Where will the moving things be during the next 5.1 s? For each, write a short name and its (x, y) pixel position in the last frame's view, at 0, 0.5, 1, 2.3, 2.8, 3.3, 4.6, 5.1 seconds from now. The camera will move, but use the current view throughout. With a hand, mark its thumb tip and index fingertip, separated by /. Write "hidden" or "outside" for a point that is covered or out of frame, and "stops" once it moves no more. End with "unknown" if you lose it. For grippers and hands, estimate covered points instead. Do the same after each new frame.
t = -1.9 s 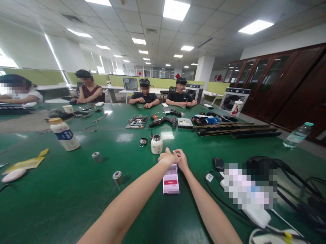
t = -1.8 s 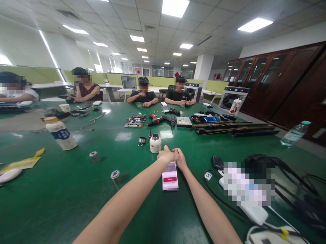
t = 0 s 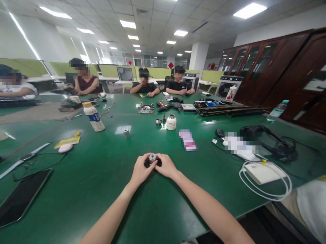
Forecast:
small silver metal cylinder: (152, 159) (153, 163) (154, 163) (154, 165) (154, 166) (154, 168) (157, 169) (156, 170)
right hand: (154, 166)/(151, 159) (150, 169)/(155, 164) (149, 171)/(158, 165) (150, 174)/(155, 166) unknown

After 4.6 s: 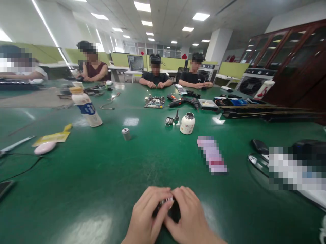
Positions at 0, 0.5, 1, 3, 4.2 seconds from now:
small silver metal cylinder: (167, 203) (166, 207) (164, 210) (163, 220) (179, 212)

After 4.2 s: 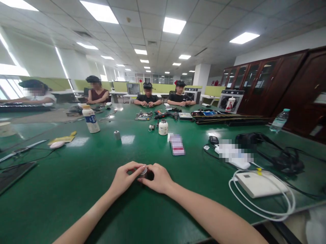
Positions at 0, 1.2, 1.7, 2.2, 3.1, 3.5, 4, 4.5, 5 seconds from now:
small silver metal cylinder: (143, 172) (142, 174) (139, 173) (139, 180) (132, 180) (137, 182) (135, 169) (136, 161) (134, 163)
left hand: (145, 167)/(146, 167) (144, 169)/(145, 169) (139, 173)/(141, 171) (140, 176)/(140, 175) (132, 176)/(131, 179) (138, 180)/(137, 179) (134, 166)/(135, 168) (136, 156)/(135, 159) (128, 154)/(129, 152)
right hand: (138, 181)/(144, 174) (180, 151)/(180, 146) (132, 184)/(132, 171) (132, 193)/(137, 181) (122, 193)/(135, 181) (127, 197)/(140, 182) (129, 181)/(136, 172) (130, 167)/(138, 163) (129, 169)/(138, 165)

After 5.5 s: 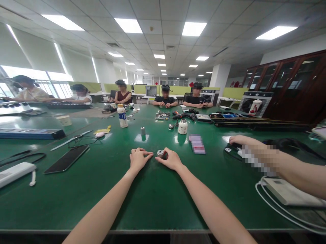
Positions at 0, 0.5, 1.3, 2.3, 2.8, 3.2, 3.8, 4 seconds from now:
left hand: (152, 153)/(151, 153) (156, 150)/(157, 151) (158, 153)/(159, 149) (160, 158)/(159, 149) (158, 158)/(158, 150) (155, 152)/(156, 146) (148, 151)/(148, 151) (147, 153)/(147, 153)
right hand: (156, 159)/(163, 157) (153, 158)/(157, 156) (155, 159)/(156, 156) (165, 156)/(165, 156) (156, 150)/(154, 150) (158, 154)/(155, 146) (153, 161)/(154, 153) (153, 161)/(155, 154)

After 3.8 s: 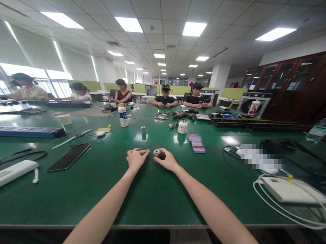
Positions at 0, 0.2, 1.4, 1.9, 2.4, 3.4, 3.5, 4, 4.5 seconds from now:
left hand: (149, 151)/(148, 150) (148, 153)/(148, 153) (157, 151)/(157, 151) (158, 150)/(158, 151) (156, 151)/(157, 151) (151, 152)/(151, 153) (152, 149)/(152, 150) (155, 147)/(156, 147) (157, 146)/(157, 147)
right hand: (154, 159)/(155, 153) (154, 160)/(155, 153) (157, 171)/(158, 165) unknown

